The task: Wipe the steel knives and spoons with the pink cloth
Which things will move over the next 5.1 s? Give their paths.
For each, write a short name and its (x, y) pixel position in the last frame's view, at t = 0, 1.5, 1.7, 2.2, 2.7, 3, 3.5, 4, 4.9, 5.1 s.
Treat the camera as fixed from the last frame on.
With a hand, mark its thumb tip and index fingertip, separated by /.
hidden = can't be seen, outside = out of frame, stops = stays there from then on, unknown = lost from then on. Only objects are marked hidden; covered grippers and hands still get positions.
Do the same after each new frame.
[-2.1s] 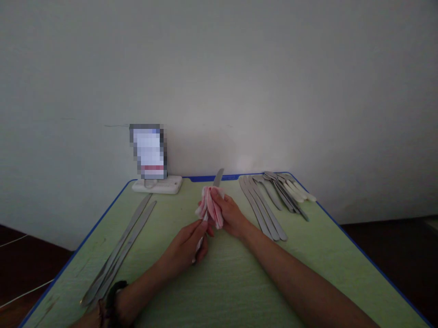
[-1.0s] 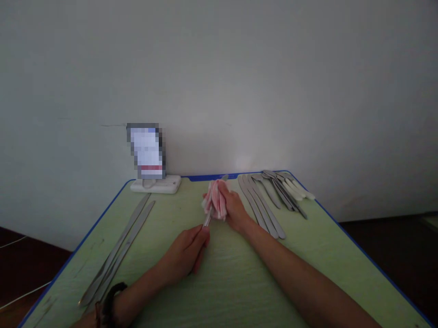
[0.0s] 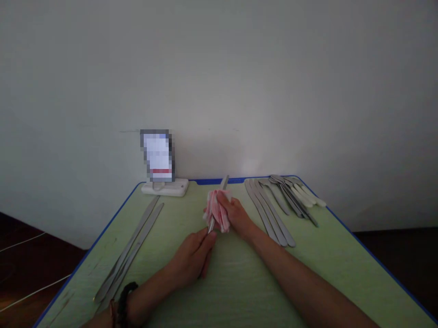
steel table knife: (212, 223) (216, 211) (216, 212) (218, 211) (219, 211) (218, 211) (218, 212) (213, 203) (215, 193) (215, 196)
pink cloth: (217, 210) hidden (223, 196) (222, 195) (221, 197) (220, 196) (219, 197) (218, 196) (213, 199) (214, 200)
left hand: (217, 232)/(211, 253) (219, 219)/(216, 236) (211, 219)/(219, 231) unknown

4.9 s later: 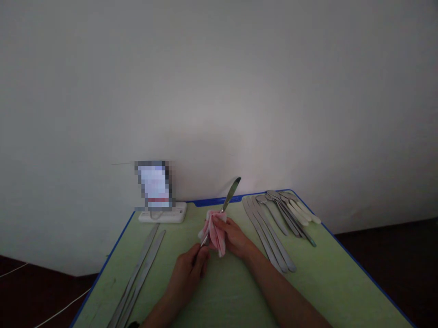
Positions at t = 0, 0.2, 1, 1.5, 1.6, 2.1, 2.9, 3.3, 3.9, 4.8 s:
right hand: (213, 217)/(209, 222) (213, 217)/(209, 221) (206, 239)/(207, 230) (204, 243)/(203, 232) (203, 243)/(203, 233) (203, 244)/(204, 236) (204, 239)/(205, 236) (204, 239)/(205, 235) (207, 229)/(206, 231) (209, 221)/(206, 230)

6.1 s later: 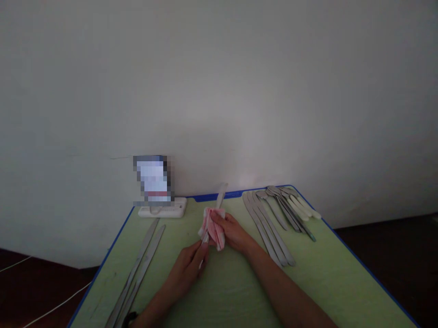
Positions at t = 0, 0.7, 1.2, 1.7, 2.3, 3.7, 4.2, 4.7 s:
steel table knife: (211, 228) (210, 231) (211, 228) (211, 229) (211, 231) (215, 233) (213, 233) (222, 240)
pink cloth: (213, 227) (215, 223) (214, 224) (218, 218) (221, 215) (221, 216) (218, 218) (234, 209)
left hand: (209, 242)/(206, 262) (210, 243)/(203, 267) (208, 242)/(211, 257) (207, 239)/(209, 255) (210, 244)/(210, 259) (212, 249)/(212, 261) (211, 249)/(211, 263) (215, 261)/(212, 280)
right hand: (212, 212)/(209, 221) (217, 206)/(212, 215) (215, 207)/(210, 216) (226, 202)/(214, 210) (221, 202)/(217, 205) (223, 199)/(216, 211) (221, 200)/(216, 211) (238, 191)/(234, 199)

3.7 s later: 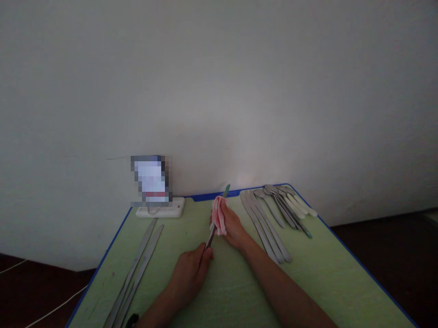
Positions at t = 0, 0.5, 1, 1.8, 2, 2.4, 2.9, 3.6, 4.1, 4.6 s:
steel table knife: (213, 231) (212, 232) (220, 238) (210, 232) (217, 234) (213, 229) (207, 228) (211, 232) (217, 233) (218, 235)
pink cloth: (219, 215) (216, 217) (231, 208) (219, 214) (234, 205) (235, 205) (217, 217) (217, 215) (228, 207) hidden
left hand: (210, 248)/(210, 260) (209, 248)/(210, 262) (213, 259)/(211, 278) (208, 243)/(209, 257) (213, 253)/(213, 268) (206, 244)/(208, 257) (206, 241)/(209, 251) (208, 243)/(210, 256) (211, 250)/(214, 262) (212, 252)/(214, 265)
right hand: (221, 198)/(214, 210) (219, 199)/(214, 210) (236, 190)/(232, 198) (224, 197)/(217, 208) (239, 191)/(232, 193) (240, 191)/(234, 193) (219, 202)/(215, 211) (222, 199)/(214, 209) (233, 191)/(227, 198) unknown

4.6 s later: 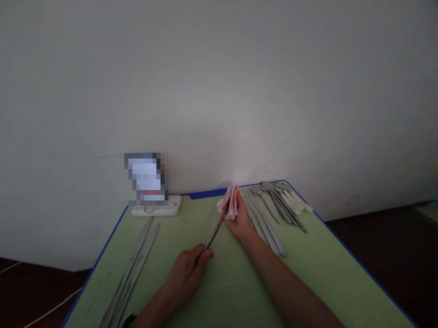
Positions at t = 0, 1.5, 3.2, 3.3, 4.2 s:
steel table knife: (216, 231) (206, 222) (212, 227) (212, 228) (214, 235)
pink cloth: hidden (210, 224) hidden (216, 214) (220, 208)
left hand: (210, 249)/(212, 261) (202, 235)/(200, 256) (211, 249)/(205, 259) (211, 249)/(206, 259) (211, 253)/(204, 274)

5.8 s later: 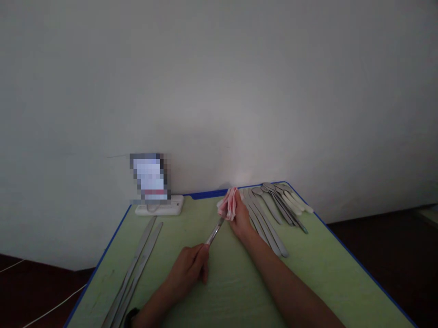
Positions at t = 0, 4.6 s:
steel table knife: (216, 231) (210, 239)
left hand: (209, 244)/(206, 273) (213, 257)/(201, 280)

